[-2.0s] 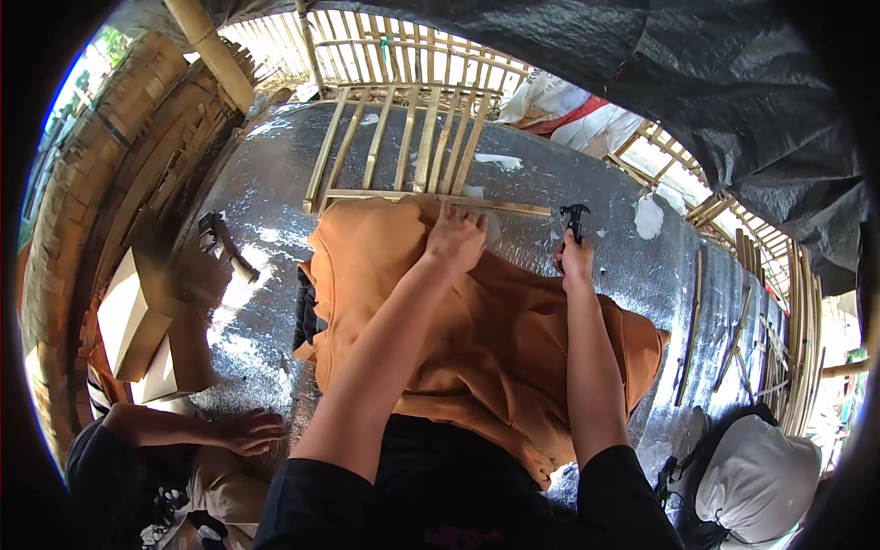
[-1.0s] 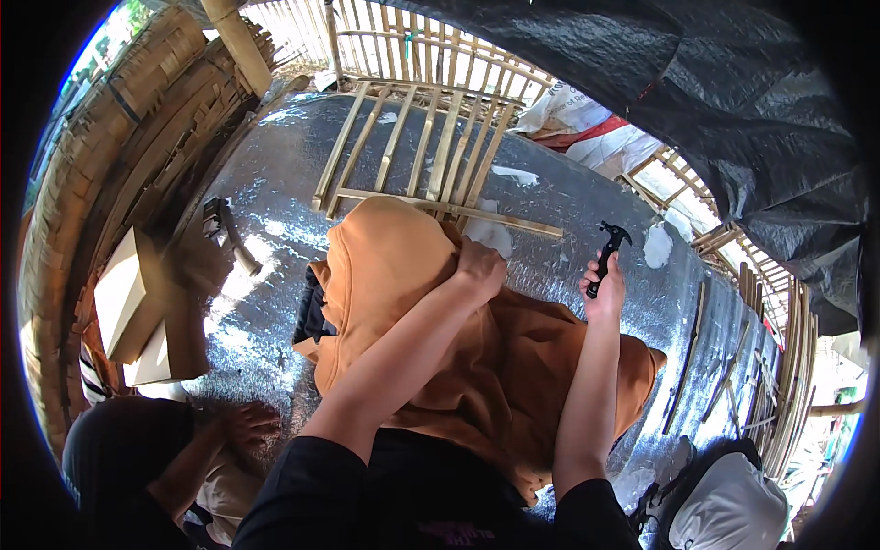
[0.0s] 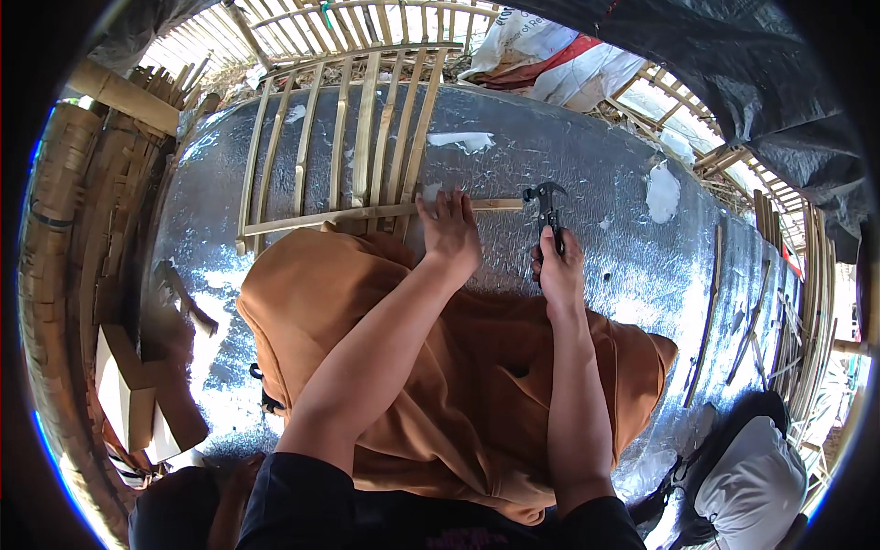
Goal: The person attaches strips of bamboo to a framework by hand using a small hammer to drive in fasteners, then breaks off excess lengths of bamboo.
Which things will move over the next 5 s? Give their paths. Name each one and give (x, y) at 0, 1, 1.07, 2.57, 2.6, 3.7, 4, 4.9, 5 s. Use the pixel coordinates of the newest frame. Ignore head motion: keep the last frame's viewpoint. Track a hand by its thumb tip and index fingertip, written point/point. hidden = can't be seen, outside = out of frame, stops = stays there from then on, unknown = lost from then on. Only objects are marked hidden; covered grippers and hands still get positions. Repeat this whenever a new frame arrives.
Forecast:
small black claw hammer: (549, 220) (514, 222) (512, 223) (515, 224) (519, 223) (527, 216) (522, 221) (553, 211) (541, 214)
left hand: (473, 244)/(462, 194) (502, 240)/(480, 193) stops
right hand: (546, 227)/(542, 243) (512, 241)/(528, 224) (511, 241)/(527, 224) (512, 243)/(532, 226) (513, 243)/(532, 227) (520, 239)/(532, 230) (519, 241)/(532, 229) (546, 226)/(547, 233) (535, 229)/(542, 230)

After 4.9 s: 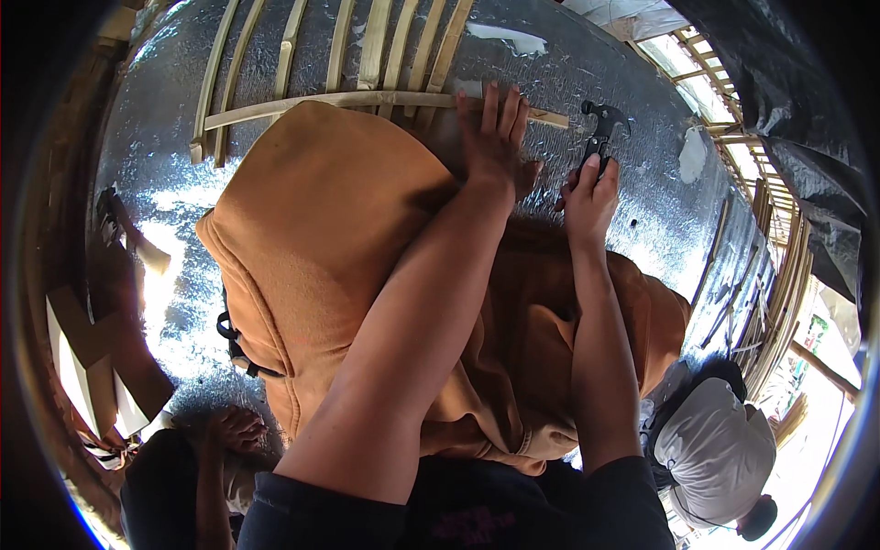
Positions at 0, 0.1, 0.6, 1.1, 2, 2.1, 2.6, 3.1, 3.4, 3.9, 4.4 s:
small black claw hammer: (598, 142) (584, 141) (578, 137) (599, 133) (560, 139) (583, 131) (576, 133) (579, 135) (588, 133) (601, 134) (634, 140)
long thin bamboo strip: (388, 98) (388, 98) (388, 98) (388, 98) (388, 98) (388, 98) (388, 98) (388, 98) (388, 98) (388, 98) (415, 88)
right hand: (588, 156)/(584, 163) (576, 156)/(579, 159) (568, 157)/(579, 155) (583, 153)/(591, 151) (561, 157)/(581, 147) (560, 157)/(582, 150) (565, 156)/(582, 147) (572, 152)/(581, 148) (578, 152)/(591, 146) (594, 147)/(598, 148) (632, 144)/(617, 151)

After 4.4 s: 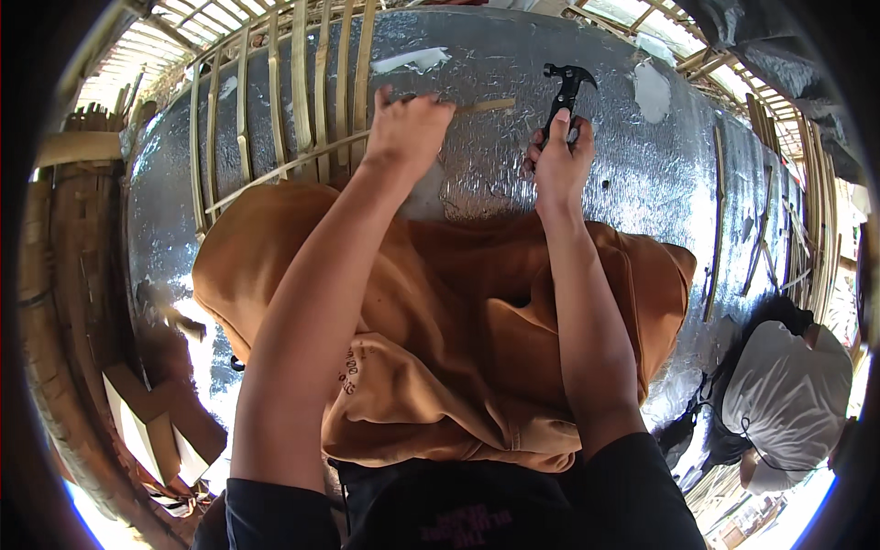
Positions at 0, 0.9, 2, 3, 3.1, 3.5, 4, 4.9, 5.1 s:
small black claw hammer: (564, 103) (553, 114) (554, 125) (534, 121) (527, 121) (517, 124) (510, 129) stops
long thin bamboo strip: (355, 137) (379, 141) (365, 146) (363, 153) (363, 154) (359, 158) stops
left hand: (426, 119)/(442, 110) (453, 121)/(453, 113) (435, 122)/(434, 111) (460, 122)/(474, 116) (460, 121)/(473, 118) (452, 124)/(461, 124) (450, 124)/(456, 121) stops
right hand: (561, 108)/(555, 121) (536, 116)/(538, 129) (542, 124)/(540, 133) (522, 127)/(522, 137) (518, 132)/(517, 145) (509, 136)/(516, 146) (503, 142)/(514, 144) stops

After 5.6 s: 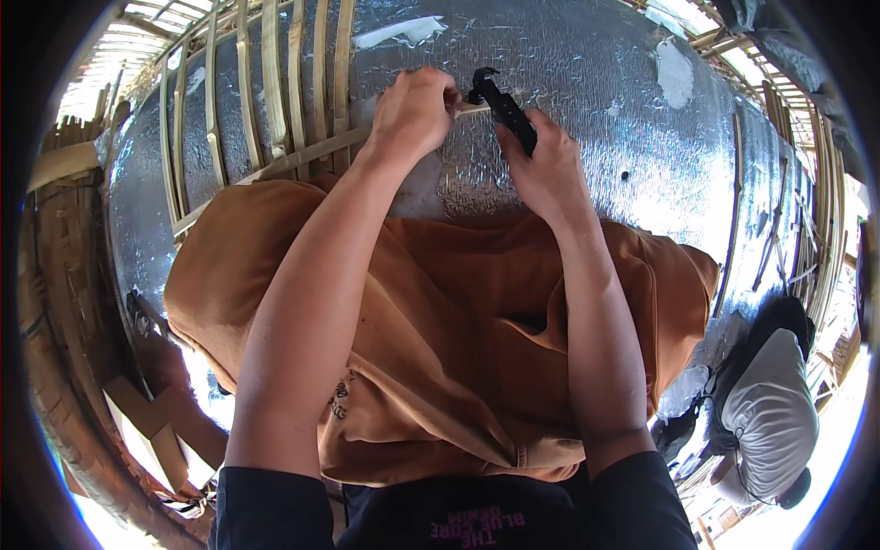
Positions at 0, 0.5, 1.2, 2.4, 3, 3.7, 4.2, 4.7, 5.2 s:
left hand: (448, 109)/(449, 98) (438, 100)/(442, 87) (445, 95)/(452, 92) (442, 96)/(449, 88) (447, 95)/(450, 87) (448, 96)/(454, 86) (449, 94)/(452, 85) (445, 93)/(453, 90) (439, 93)/(450, 89)

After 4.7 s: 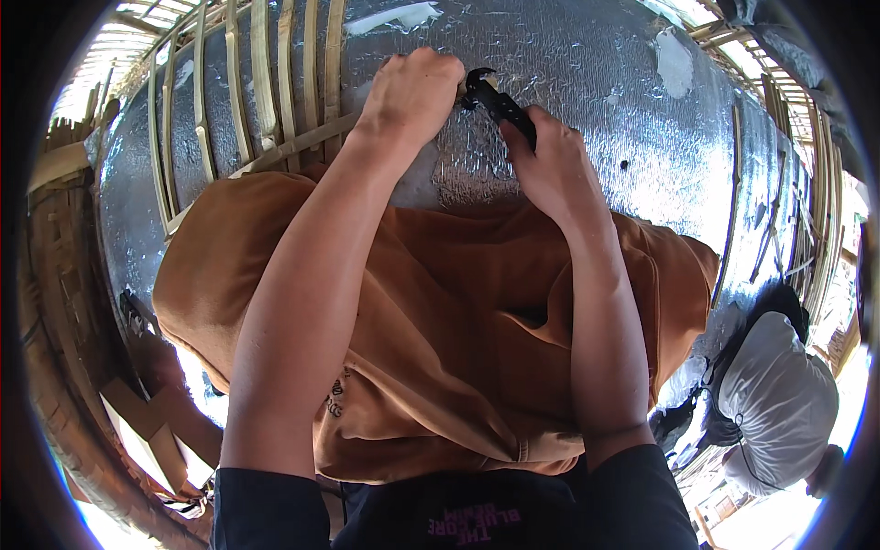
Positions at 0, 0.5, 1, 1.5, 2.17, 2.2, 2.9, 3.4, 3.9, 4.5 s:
left hand: (441, 80)/(449, 78) (435, 80)/(446, 77) (443, 84)/(445, 77) (441, 81)/(445, 77) (448, 84)/(445, 78) (449, 83)/(446, 78) (445, 85)/(442, 76) (446, 89)/(443, 68) (452, 120)/(406, 64) (461, 121)/(415, 63)
right hand: (508, 126)/(522, 132) (516, 116)/(526, 125) (514, 115)/(527, 126) (512, 115)/(525, 125) (510, 116)/(525, 123) (511, 116)/(525, 124) (508, 112)/(522, 123) (509, 114)/(522, 124) (503, 118)/(522, 116) (494, 129)/(513, 107)

